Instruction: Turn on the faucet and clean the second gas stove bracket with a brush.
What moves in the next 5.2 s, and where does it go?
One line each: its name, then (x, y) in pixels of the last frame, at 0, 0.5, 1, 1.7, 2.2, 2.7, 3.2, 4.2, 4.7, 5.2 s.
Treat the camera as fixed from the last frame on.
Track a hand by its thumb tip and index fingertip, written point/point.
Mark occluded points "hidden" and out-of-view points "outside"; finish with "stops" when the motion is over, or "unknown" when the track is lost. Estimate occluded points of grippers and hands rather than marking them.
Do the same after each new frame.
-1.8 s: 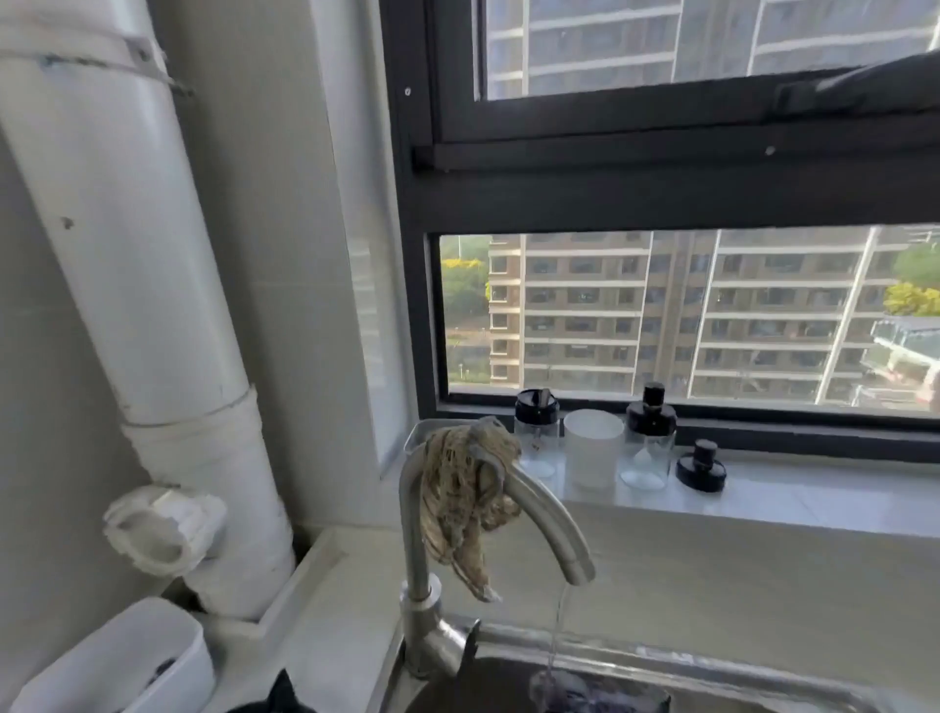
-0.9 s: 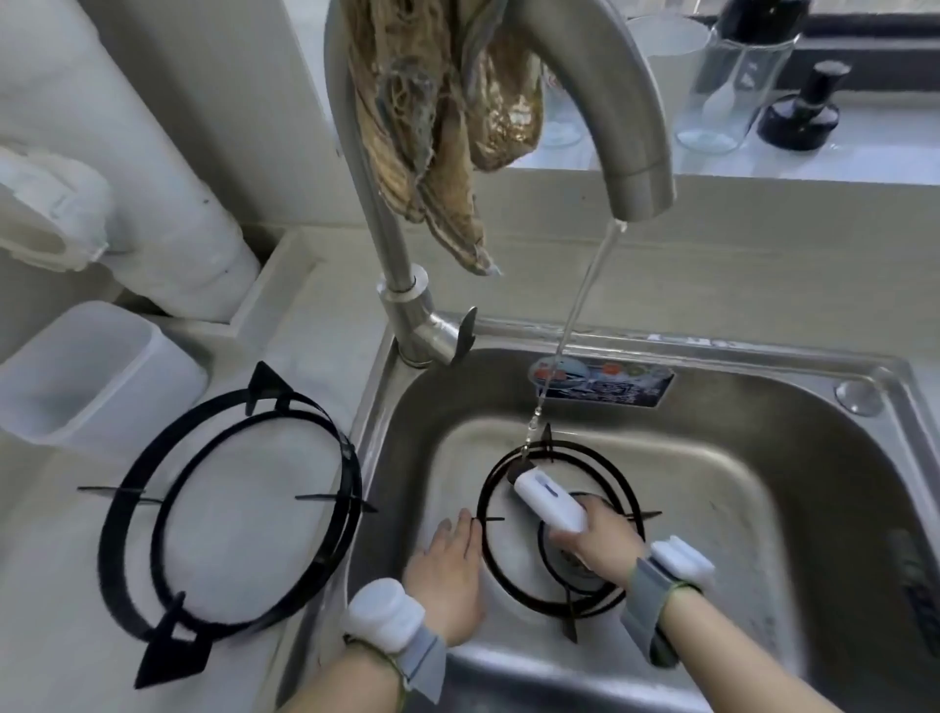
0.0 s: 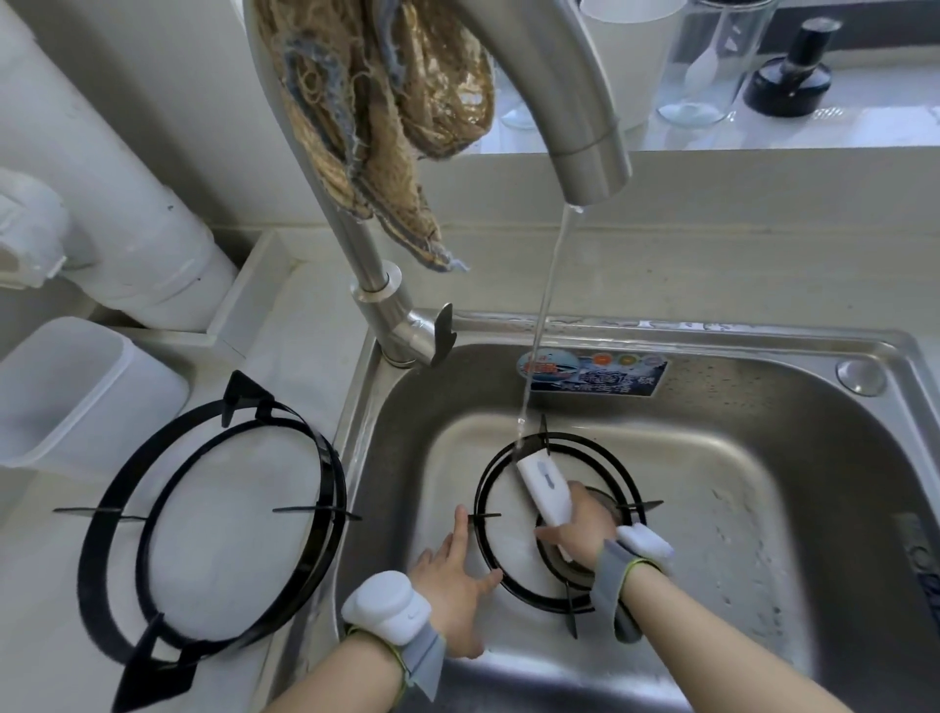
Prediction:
white cleaning brush: (545, 487) (528, 491) (539, 482) (538, 480) (556, 475) (540, 471) (519, 493) (535, 470) (530, 487) (550, 469)
left hand: (483, 634)/(510, 561) (474, 593)/(501, 556) (475, 600)/(509, 557) (479, 604)/(509, 550) (475, 613)/(509, 554) (489, 491)/(487, 464) (522, 593)/(504, 525) (506, 551)/(512, 475) (504, 548)/(508, 470) (512, 559)/(510, 475)
right hand: (536, 528)/(557, 486) (515, 534)/(542, 502) (524, 528)/(549, 496) (506, 510)/(541, 500) (526, 504)/(569, 493) (512, 507)/(550, 484) (520, 529)/(542, 497) (533, 508)/(548, 474) (546, 516)/(548, 485) (551, 506)/(563, 476)

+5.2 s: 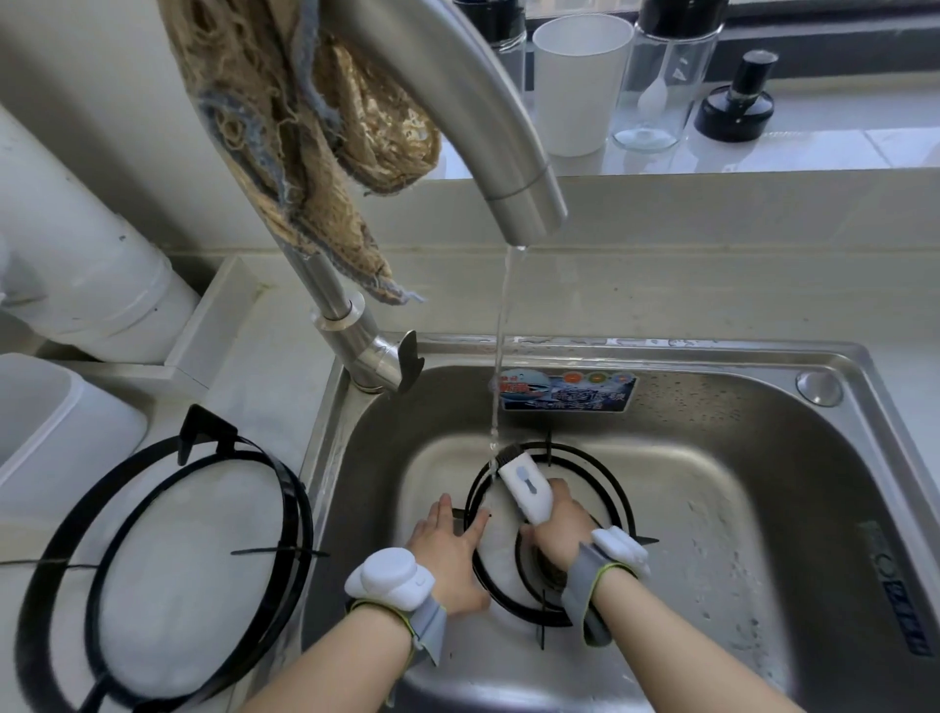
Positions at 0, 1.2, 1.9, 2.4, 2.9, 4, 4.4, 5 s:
white cleaning brush: (527, 488) (509, 537) (505, 509) (539, 495) (523, 500) (511, 506) (535, 487) (515, 503)
left hand: (490, 585)/(487, 497) (484, 587)/(485, 498) (484, 593)/(485, 503) (479, 605)/(491, 517) (492, 550)/(476, 489) (480, 574)/(479, 547) (464, 574)/(463, 553) (493, 620)/(491, 557)
right hand: (529, 527)/(540, 495) (539, 555)/(520, 515) (504, 544)/(521, 512) (507, 523)/(543, 514) (516, 537)/(544, 504) (511, 544)/(534, 508) (523, 522)/(555, 496) (513, 541)/(537, 506)

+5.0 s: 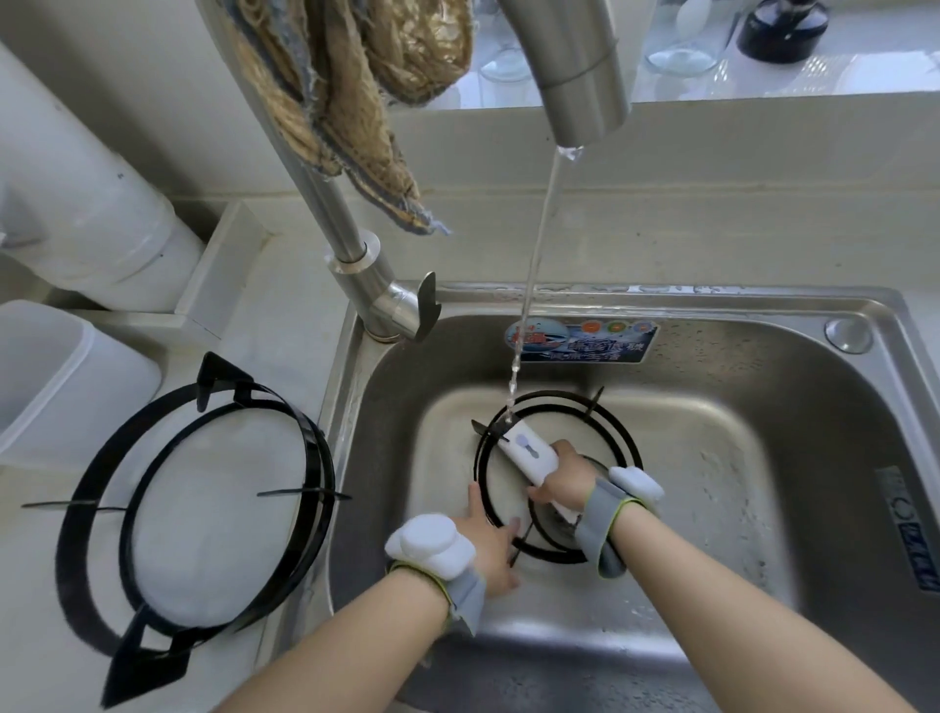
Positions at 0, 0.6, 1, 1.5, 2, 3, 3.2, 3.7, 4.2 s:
white cleaning brush: (529, 453) (525, 446) (513, 459) (540, 432) (529, 461) (519, 471) (552, 446) (536, 451) (552, 437)
left hand: (510, 560)/(506, 503) (470, 487)/(466, 486) (470, 495)/(468, 496) (468, 498)/(473, 507) (513, 445)/(479, 427) (497, 464)/(485, 460) (503, 470)/(485, 469) (520, 487)/(492, 488) (510, 477)/(473, 430)
right hand: (527, 488)/(551, 456) (519, 482)/(541, 452) (519, 495)/(534, 460) (534, 463)/(560, 439) (515, 499)/(542, 478) (517, 505)/(529, 475) (533, 471)/(555, 457) (524, 479)/(550, 462) (538, 461)/(565, 447)

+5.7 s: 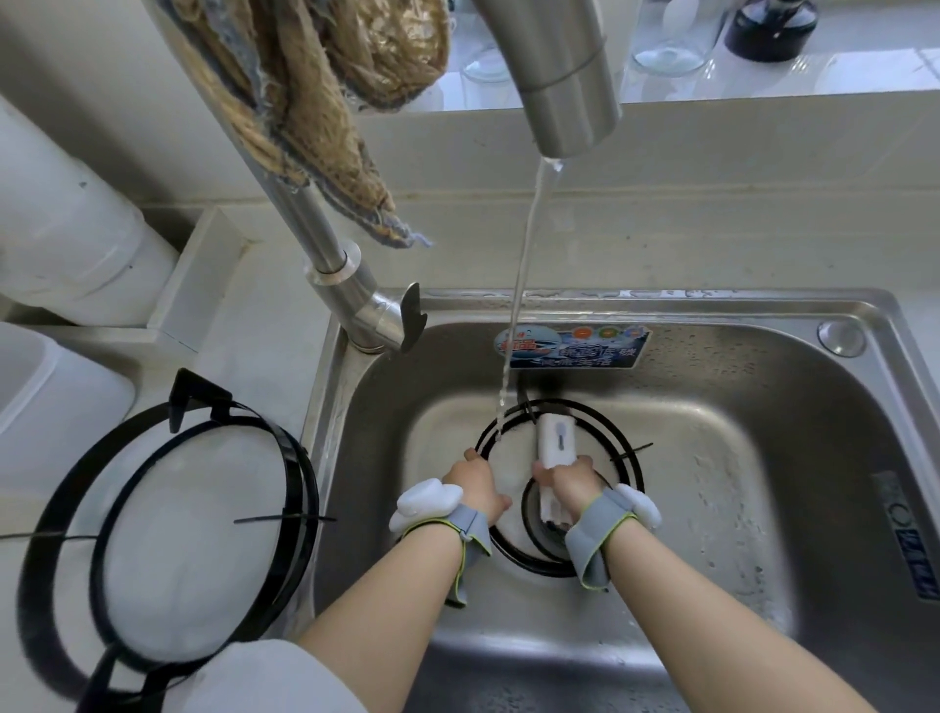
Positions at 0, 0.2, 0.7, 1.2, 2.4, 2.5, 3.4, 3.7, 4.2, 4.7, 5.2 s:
white cleaning brush: (557, 450) (532, 452) (530, 464) (527, 467) (551, 445) (518, 460) (557, 458) (546, 460) (520, 470) (544, 457) (552, 449)
left hand: (504, 494)/(468, 459) (508, 499)/(469, 466) (497, 466)/(461, 409) (499, 522)/(496, 430) (496, 518)/(497, 435) (495, 521)/(496, 438) (492, 504)/(472, 438) (507, 508)/(476, 440) (508, 510)/(472, 437) (507, 512)/(471, 441) (508, 515)/(465, 450)
right hand: (532, 468)/(564, 464) (522, 477)/(549, 460) (532, 506)/(551, 468) (541, 500)/(544, 463) (525, 471)/(560, 459) (508, 493)/(539, 470) (546, 485)/(574, 470) (534, 489)/(556, 467) (522, 504)/(537, 473) (530, 478)/(556, 463) (534, 466)/(561, 461)

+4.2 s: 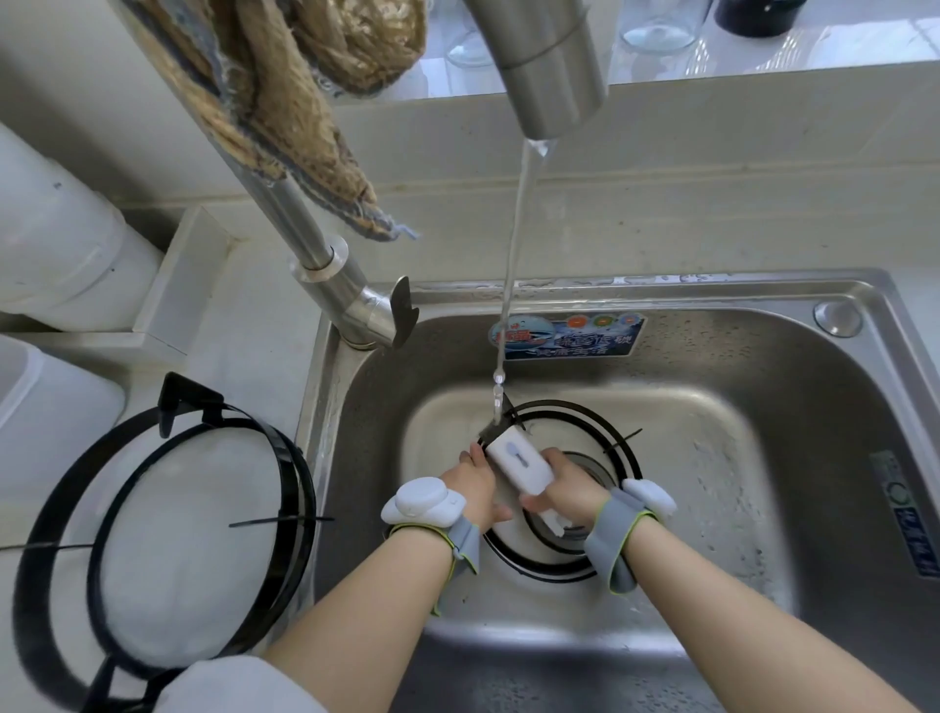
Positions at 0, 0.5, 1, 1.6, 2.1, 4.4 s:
black round stove bracket: (558, 490) (557, 486) (555, 482) (545, 484) (542, 481) (557, 470)
white cleaning brush: (519, 462) (543, 447) (550, 439) (540, 435) (501, 462) (558, 430)
left hand: (508, 502)/(470, 430) (507, 504)/(469, 434) (508, 507)/(463, 444) (499, 467)/(477, 408) (491, 490)/(470, 415) (465, 492)/(465, 472)
right hand: (522, 496)/(536, 464) (529, 469)/(555, 453) (533, 457)/(560, 451) (533, 464)/(555, 441) (495, 489)/(516, 468) (534, 434)/(550, 456)

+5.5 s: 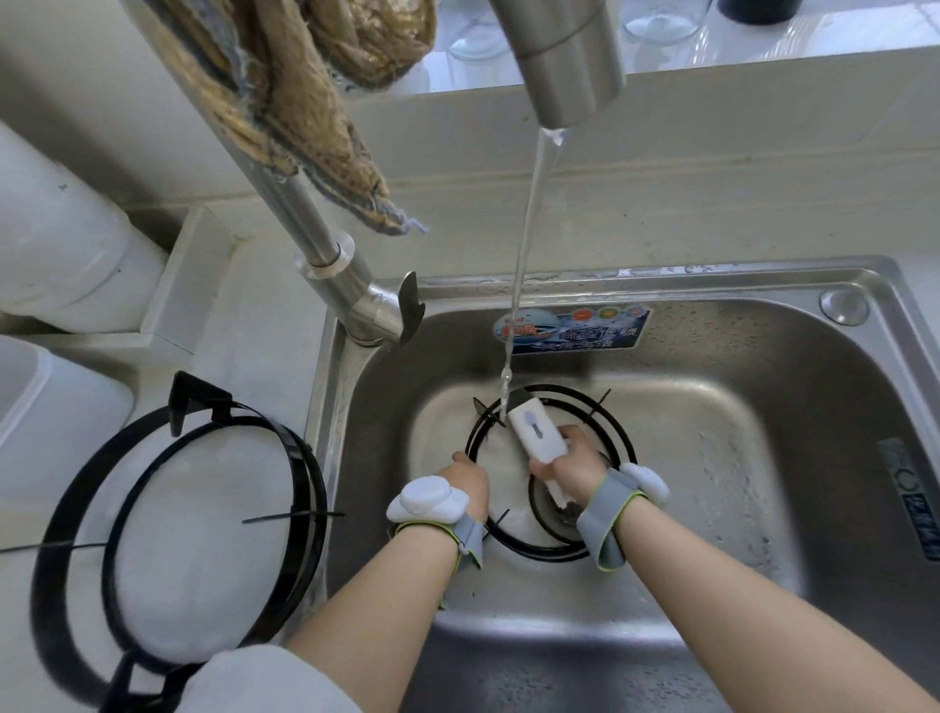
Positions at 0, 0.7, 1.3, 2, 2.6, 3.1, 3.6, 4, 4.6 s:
black round stove bracket: (551, 470) (542, 469) (551, 474) (556, 471) (555, 474) (558, 488) (557, 486) (556, 489) (523, 462)
white cleaning brush: (538, 434) (526, 446) (541, 435) (540, 436) (513, 455) (526, 460) (534, 449) (539, 463) (623, 450)
left hand: (457, 480)/(445, 453) (465, 457)/(437, 430) (498, 513)/(485, 434) (505, 516)/(489, 436) (506, 528)/(489, 445) (486, 478)/(473, 452) (465, 486)/(460, 463) (492, 483)/(471, 481) (509, 411)/(481, 390)
right hand: (531, 461)/(550, 433) (524, 476)/(538, 444) (528, 461)/(552, 441) (527, 456)/(549, 442) (518, 487)/(526, 451) (519, 489)/(539, 466) (529, 471)/(548, 458) (524, 479)/(538, 485) (604, 489)/(603, 451)

